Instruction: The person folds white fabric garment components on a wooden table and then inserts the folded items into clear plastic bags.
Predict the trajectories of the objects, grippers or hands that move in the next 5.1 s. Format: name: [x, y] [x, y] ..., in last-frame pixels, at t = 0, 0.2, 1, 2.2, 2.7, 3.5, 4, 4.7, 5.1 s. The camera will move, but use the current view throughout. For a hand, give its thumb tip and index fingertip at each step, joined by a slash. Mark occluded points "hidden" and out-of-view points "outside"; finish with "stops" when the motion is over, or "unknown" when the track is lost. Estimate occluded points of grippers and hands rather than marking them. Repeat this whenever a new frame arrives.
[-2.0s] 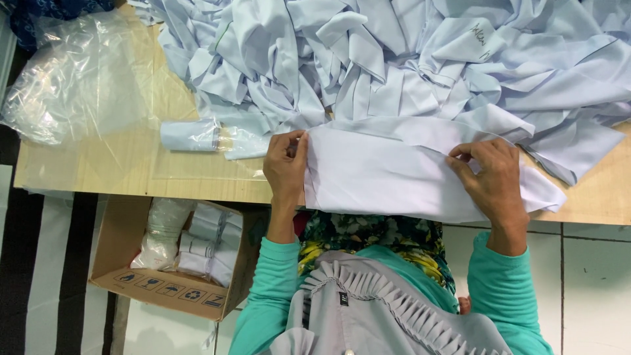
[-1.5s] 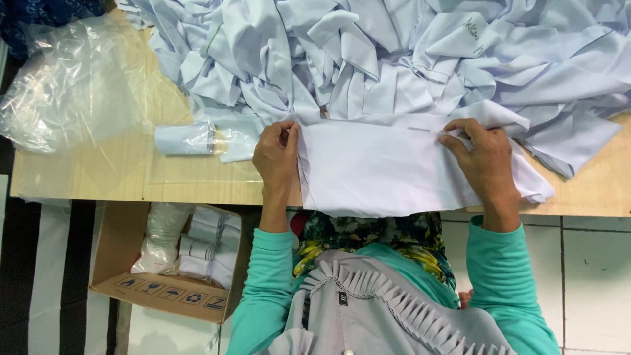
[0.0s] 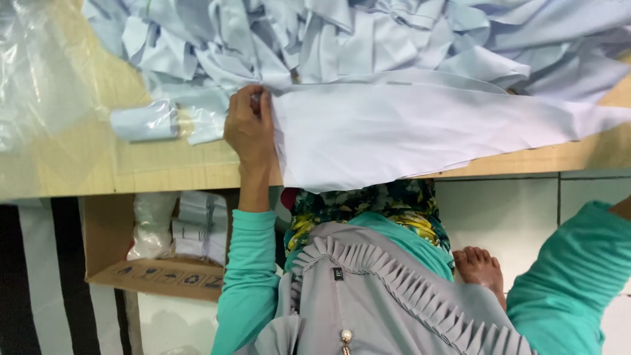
white fabric piece: [414, 130] [394, 130] [400, 133] [394, 148] [378, 144] [367, 129] [355, 129] [355, 128] [359, 125]
left hand: [267, 93]/[259, 87] [258, 106]/[248, 92] [308, 192]/[312, 184] [292, 197]/[286, 186] [274, 167]/[276, 165] [266, 144]/[262, 144] [248, 143]/[243, 137] [339, 183]/[314, 151] [339, 171]/[310, 138]

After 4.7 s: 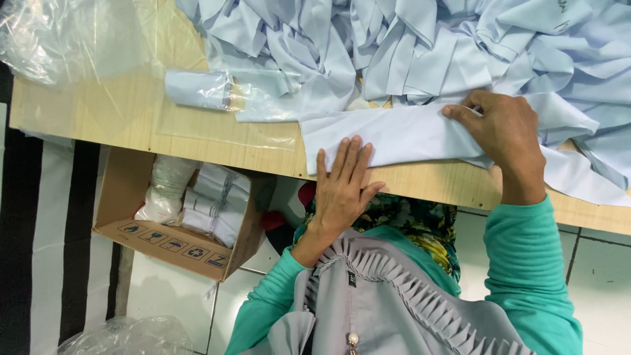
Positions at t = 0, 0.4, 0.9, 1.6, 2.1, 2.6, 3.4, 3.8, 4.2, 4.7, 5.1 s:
white fabric piece: [414, 134] [418, 132] [455, 135] [485, 129] [482, 132] [472, 131] [413, 133] [412, 133] [408, 136] [404, 136] [399, 138]
left hand: [385, 184]/[370, 148] [389, 173]/[369, 134] [416, 173]/[408, 128] [420, 170]/[415, 127] [424, 171]/[414, 128] [424, 171]/[412, 130] [394, 141]/[385, 118] [396, 130]/[382, 94] [352, 136]/[346, 108] [335, 138]/[335, 122] [309, 141]/[314, 128]
right hand: [446, 108]/[461, 115] [447, 106]/[462, 115] [505, 126]/[497, 113] [606, 164]/[610, 162] [538, 143]/[531, 159] [532, 137]/[544, 139] [436, 156]/[422, 146] [437, 158]/[420, 148] [438, 155]/[435, 137] [433, 152]/[433, 140] [433, 153]/[430, 141]

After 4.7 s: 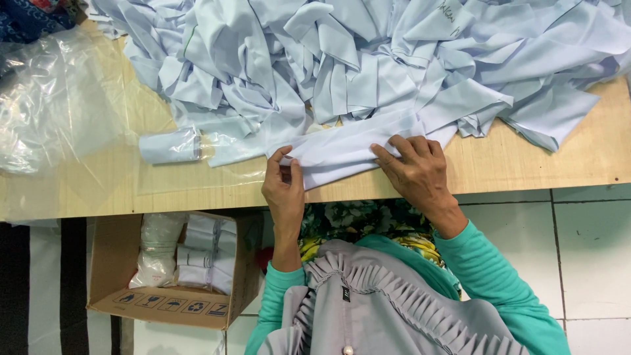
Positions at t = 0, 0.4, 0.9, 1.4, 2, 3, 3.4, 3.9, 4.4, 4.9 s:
left hand: [291, 163]/[288, 149] [268, 171]/[270, 159] [278, 152]/[271, 148] [276, 152]/[271, 153] [276, 147]/[270, 150] [276, 148]/[269, 149] [342, 168]/[343, 160] [359, 172]/[358, 159] [371, 179]/[370, 158] [376, 177]/[370, 159]
right hand: [378, 156]/[375, 145] [378, 156]/[373, 147] [375, 158]/[372, 147] [375, 159]/[371, 146] [379, 160]/[374, 148] [372, 156]/[372, 154] [371, 156]/[372, 153] [422, 134]/[417, 125] [428, 125]/[427, 122] [402, 150]/[427, 146]

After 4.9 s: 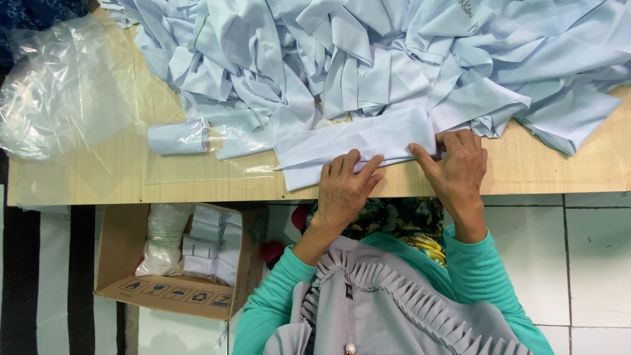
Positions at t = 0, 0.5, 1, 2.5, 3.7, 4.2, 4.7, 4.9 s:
white fabric piece: [357, 145] [356, 146] [349, 148] [342, 151] [333, 153] [327, 149] stops
left hand: [383, 174]/[377, 156] [395, 178]/[381, 156] [405, 181]/[397, 152] [374, 144]/[372, 136] [348, 134]/[342, 110] [345, 151]/[350, 139] [352, 171]/[351, 161] [352, 171]/[351, 161]
right hand: [411, 147]/[437, 144] [413, 146]/[435, 146] [402, 150]/[418, 151] [381, 159]/[407, 149] [367, 165]/[362, 161] [372, 162]/[362, 160] [373, 161]/[366, 154] [378, 151]/[372, 136]

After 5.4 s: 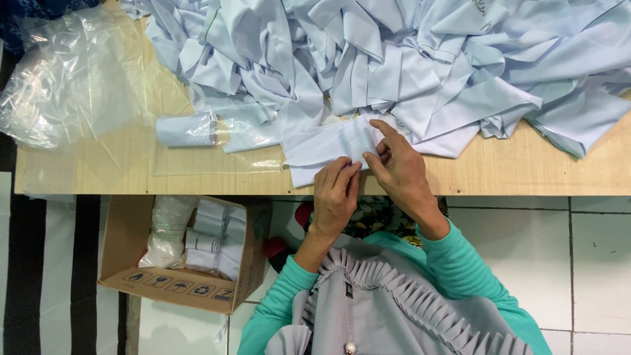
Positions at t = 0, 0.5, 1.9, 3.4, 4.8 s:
white fabric piece: [333, 148] [341, 153] [350, 183] [348, 177] [348, 170]
left hand: [357, 172]/[358, 162] [371, 182]/[360, 171] [339, 214]/[342, 212] [336, 215]/[338, 205] [335, 188]/[326, 168]
right hand: [367, 152]/[374, 130] [374, 161]/[378, 133] [365, 164]/[348, 164] [364, 234]/[353, 188] [354, 177]/[359, 172]

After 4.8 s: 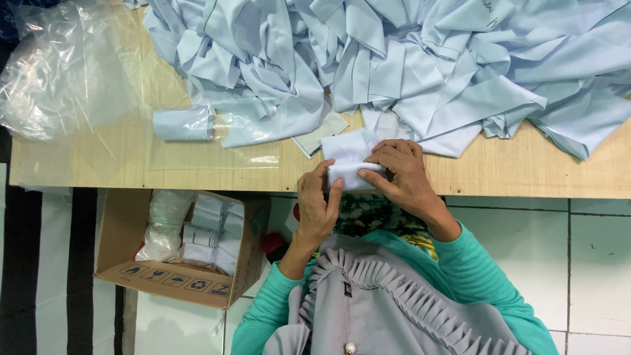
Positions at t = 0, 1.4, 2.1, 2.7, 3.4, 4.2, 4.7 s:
white fabric piece: [353, 163] [357, 161] [353, 162] [355, 155] [353, 151] [360, 146] [351, 138]
left hand: [340, 181]/[331, 161] [353, 190]/[347, 165] [352, 190]/[343, 164] [345, 171]/[336, 155] [342, 142]/[327, 131] [350, 159]/[356, 136] [338, 147]/[342, 130]
right hand: [360, 170]/[365, 165] [385, 139]/[387, 132] [356, 179]/[365, 154] [362, 166]/[377, 160] [363, 148]/[384, 157] [376, 139]/[387, 155] [395, 130]/[384, 124]

